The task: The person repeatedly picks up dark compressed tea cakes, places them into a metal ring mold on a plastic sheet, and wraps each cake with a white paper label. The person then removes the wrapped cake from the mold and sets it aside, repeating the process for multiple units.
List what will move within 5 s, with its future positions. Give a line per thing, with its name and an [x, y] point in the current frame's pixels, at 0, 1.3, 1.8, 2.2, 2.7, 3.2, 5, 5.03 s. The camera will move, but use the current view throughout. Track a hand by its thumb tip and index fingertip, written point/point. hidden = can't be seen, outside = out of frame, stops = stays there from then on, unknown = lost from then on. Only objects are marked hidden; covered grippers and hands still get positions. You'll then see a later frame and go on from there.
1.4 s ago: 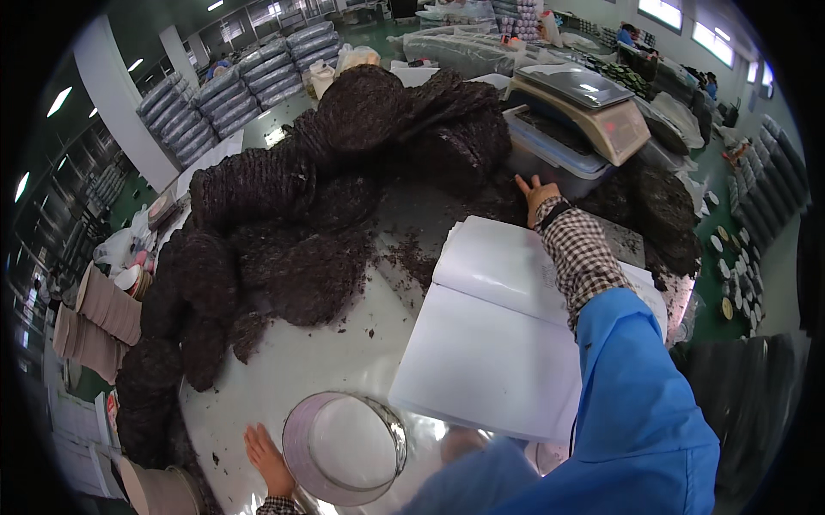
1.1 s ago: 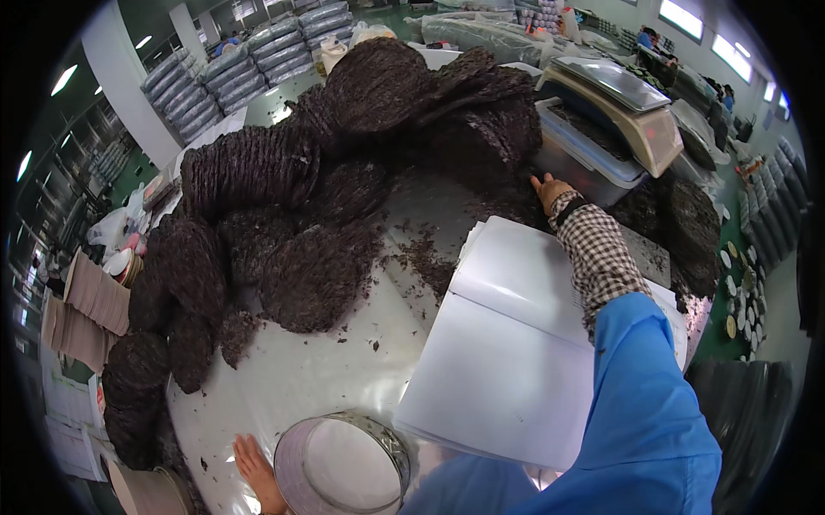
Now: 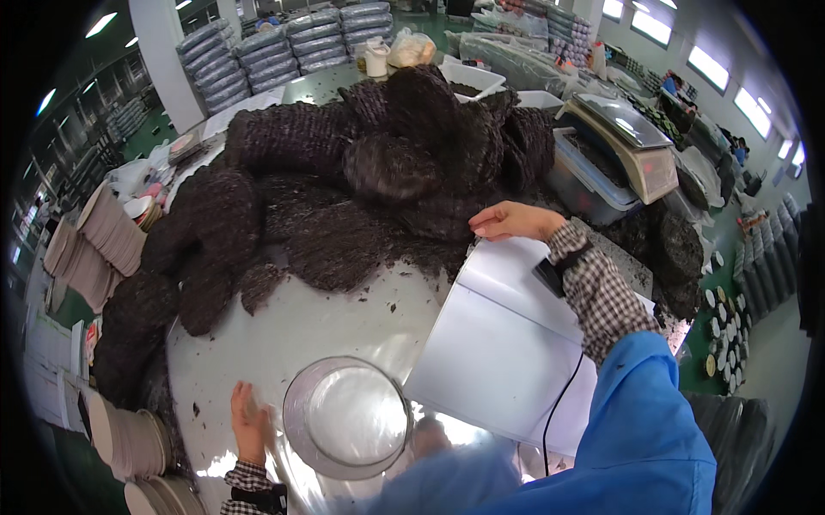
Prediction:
metal ring mold: [347, 417] [409, 395] [399, 469] [486, 403] [474, 362] [336, 451] [330, 395] [330, 395]
clear plastic sheet: [329, 348] [329, 348] [316, 379] [334, 444] [356, 416] [325, 442] [340, 500] [340, 500]
left hand: [262, 407]/[243, 386] [458, 497]/[451, 493] [185, 389]/[202, 399] [268, 488]/[293, 484] [346, 439]/[363, 436] [232, 433]/[268, 406] [318, 427]/[311, 356] [319, 422]/[310, 356]
right hand: [477, 234]/[472, 229] [459, 450]/[483, 426] [462, 504]/[472, 491] [465, 434]/[475, 390] [544, 391]/[542, 375] [390, 480]/[389, 469] [366, 417]/[337, 367] [368, 415]/[339, 367]

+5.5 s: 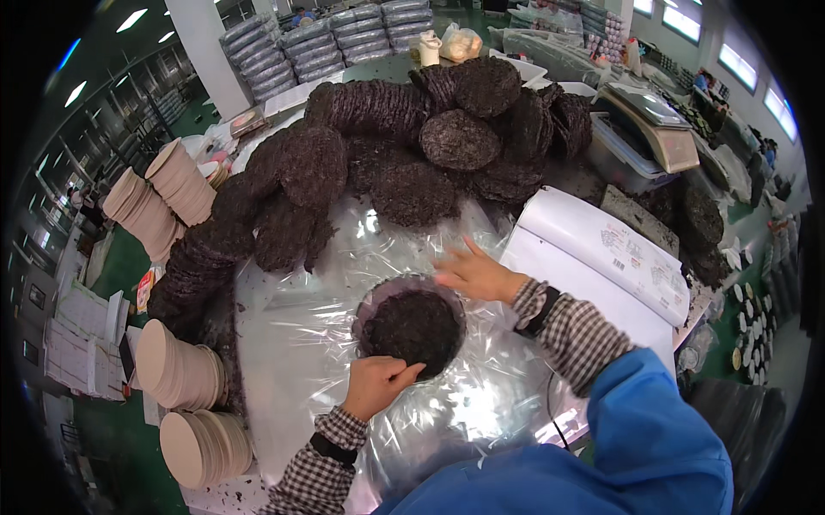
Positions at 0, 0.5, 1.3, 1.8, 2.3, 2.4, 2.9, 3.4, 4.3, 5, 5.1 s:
metal ring mold: [410, 328] [418, 339] [430, 345] stops
clear plastic sheet: [432, 367] [432, 367] [432, 367] [432, 367] [432, 367] [432, 367] [432, 367] [432, 367] [432, 367] [462, 376] [457, 379]
dark round tea cake: [412, 193] [399, 188] [415, 337] [404, 341] [404, 339] [404, 340] [404, 334] stops
left hand: [421, 376]/[402, 378] [437, 401]/[429, 384] [398, 321]/[385, 278] [439, 355]/[427, 334] [448, 368]/[441, 313] [450, 369]/[442, 317] [448, 373]/[436, 325] [448, 371]/[436, 326] [441, 369]/[424, 330] [449, 360]/[433, 326] [432, 357]/[418, 325]
right hand: [436, 288]/[436, 279] [432, 206]/[428, 194] [429, 319]/[424, 294] [461, 334]/[449, 325] [480, 294]/[461, 298] [485, 286]/[464, 298] [432, 212]/[437, 196] [450, 201]/[468, 169] [426, 213]/[428, 198] [554, 310]/[547, 287] [466, 346]/[467, 298]

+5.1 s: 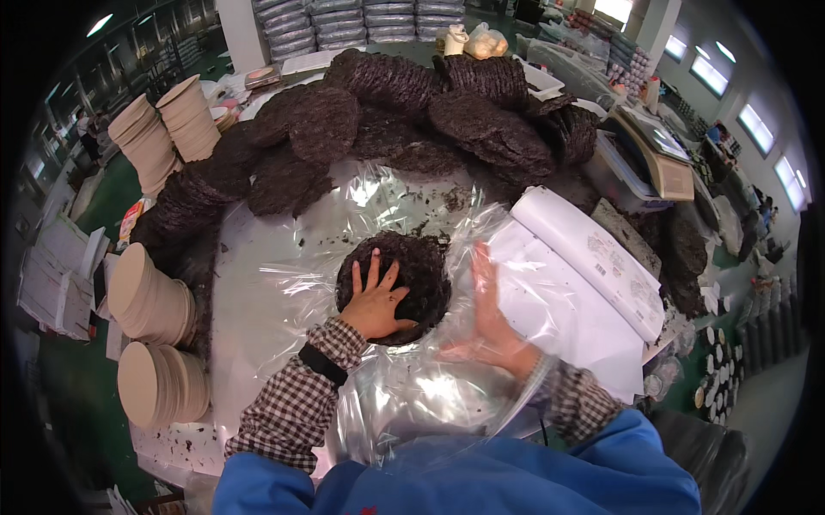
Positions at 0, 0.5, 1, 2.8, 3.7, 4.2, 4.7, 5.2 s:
metal ring mold: [420, 297] [420, 297] [420, 297] [420, 297] [420, 297] [420, 297] [446, 270] [583, 262]
clear plastic sheet: [432, 341] [387, 274] [401, 244] [422, 305] hidden hidden hidden hidden
clear plastic sheet: hidden hidden hidden hidden hidden hidden [446, 355] [410, 309]
dark round tea cake: [393, 287] [404, 295] [409, 301] [417, 306] [418, 307] [535, 304] hidden hidden
round white paper label: hidden hidden hidden [627, 157] [418, 305] [534, 310] hidden hidden
left hand: [408, 322]/[399, 288] [363, 432]/[383, 413] [401, 314]/[412, 295] [433, 306]/[413, 266] [352, 299]/[362, 295] [385, 269]/[382, 265] [455, 356]/[461, 349] [484, 378]/[491, 367]
right hand: [447, 309]/[456, 261] [408, 333]/[407, 306] [451, 302]/[461, 284] [648, 182]/[634, 170] [440, 262]/[456, 231] [579, 289]/[587, 242] [468, 300]/[468, 273] [573, 302]/[588, 297]

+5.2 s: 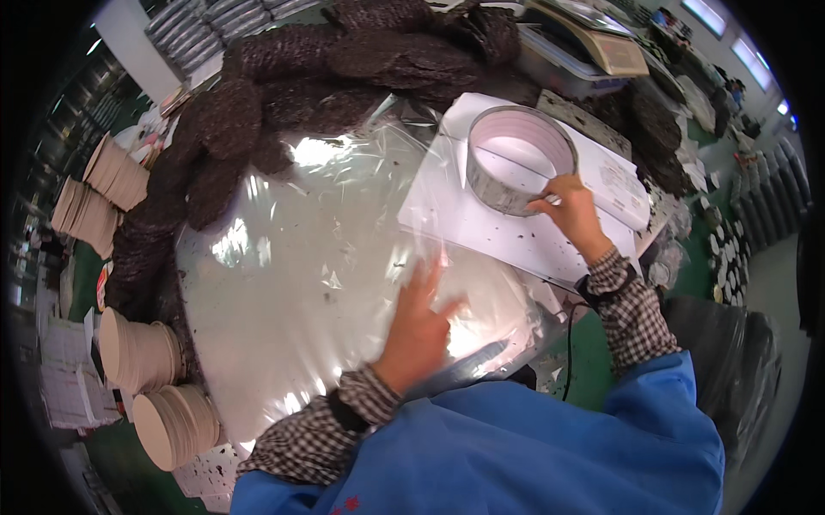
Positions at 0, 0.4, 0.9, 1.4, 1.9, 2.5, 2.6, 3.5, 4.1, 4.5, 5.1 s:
metal ring mold: [522, 158] [522, 167] [508, 185] [516, 176] [508, 191] [534, 173] [533, 167] [309, 245] stops
clear plastic sheet: [361, 264] [373, 277] [364, 283] [236, 225] [344, 236] [365, 253] [370, 266] [344, 264] stops
left hand: [451, 315]/[454, 301] [476, 343]/[466, 338] [367, 284]/[365, 278] [167, 303]/[178, 257] [315, 270]/[323, 270] [391, 291]/[399, 287] [310, 262]/[331, 255] [335, 333]/[269, 292] [336, 359]/[286, 305] [337, 351]/[266, 295] [160, 403]/[131, 408]
right hand: [533, 206]/[548, 196] [531, 221]/[544, 212] [523, 234]/[540, 221] [519, 234]/[529, 212] [474, 300]/[460, 289] [562, 201]/[579, 188] [578, 184]/[602, 181] [293, 114]/[289, 113] [292, 136]/[295, 136] [338, 70]/[342, 69] [379, 84]/[378, 38]

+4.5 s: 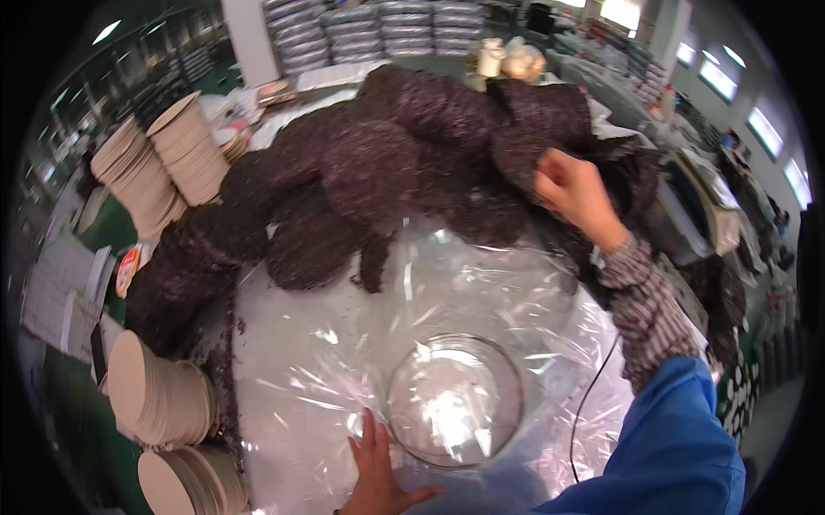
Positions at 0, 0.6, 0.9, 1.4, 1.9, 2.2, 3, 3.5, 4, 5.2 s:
clear plastic sheet: [451, 380] [451, 380] [451, 380] [451, 380] [451, 380] [451, 380] [451, 380] [451, 380] [451, 380] [485, 401]
dark round tea cake: hidden [534, 163] [553, 126] [528, 235] [445, 395] [454, 386] [450, 393] hidden hidden hidden
dark round tea cake: hidden hidden hidden hidden hidden hidden [624, 152] [482, 385] [469, 394] [469, 384]
beige cardboard disc: hidden hidden [177, 483] [400, 381] hidden hidden hidden hidden hidden hidden
left hand: [436, 487]/[378, 420] [184, 467]/[142, 456] [190, 505]/[168, 486] [381, 454]/[376, 423] [425, 427]/[424, 347] [428, 413]/[431, 356] [384, 357]/[390, 345] [444, 362]/[428, 315] [463, 413]/[471, 399] [502, 418]/[499, 388]
right hand: [539, 187]/[542, 187] [544, 204]/[560, 152] [585, 140]/[583, 137] [578, 276]/[568, 258] [489, 402]/[467, 364] [467, 383]/[461, 359] [633, 176]/[629, 174] [536, 402]/[502, 401] [538, 406]/[506, 411] [552, 451]/[574, 376]

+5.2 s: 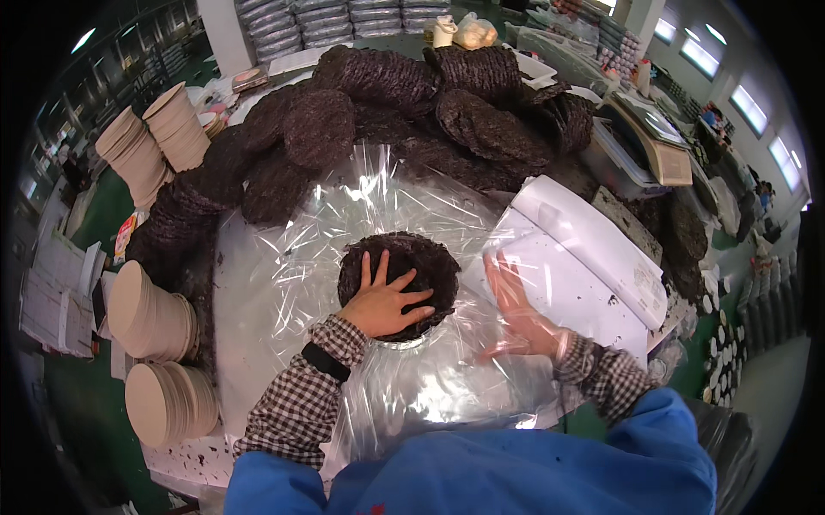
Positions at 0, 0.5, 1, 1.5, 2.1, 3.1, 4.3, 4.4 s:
clear plastic sheet: [425, 315] [377, 306] [382, 259] [371, 241] [404, 281] [407, 292] hidden hidden
round white paper label: hidden hidden hidden hidden hidden [640, 289] [404, 287] [402, 288]
left hand: [430, 315]/[429, 294] [416, 420]/[432, 400] [395, 313]/[406, 292] [356, 290]/[346, 262] [430, 334]/[412, 275] [420, 307]/[426, 278] [434, 302]/[402, 249] [433, 304]/[401, 252]
right hand: [481, 347]/[487, 268] [396, 316]/[395, 295] [463, 273]/[467, 262] [397, 315]/[396, 276] [415, 311]/[406, 285] [646, 315]/[647, 310] [414, 245]/[421, 230] [417, 244]/[424, 235]

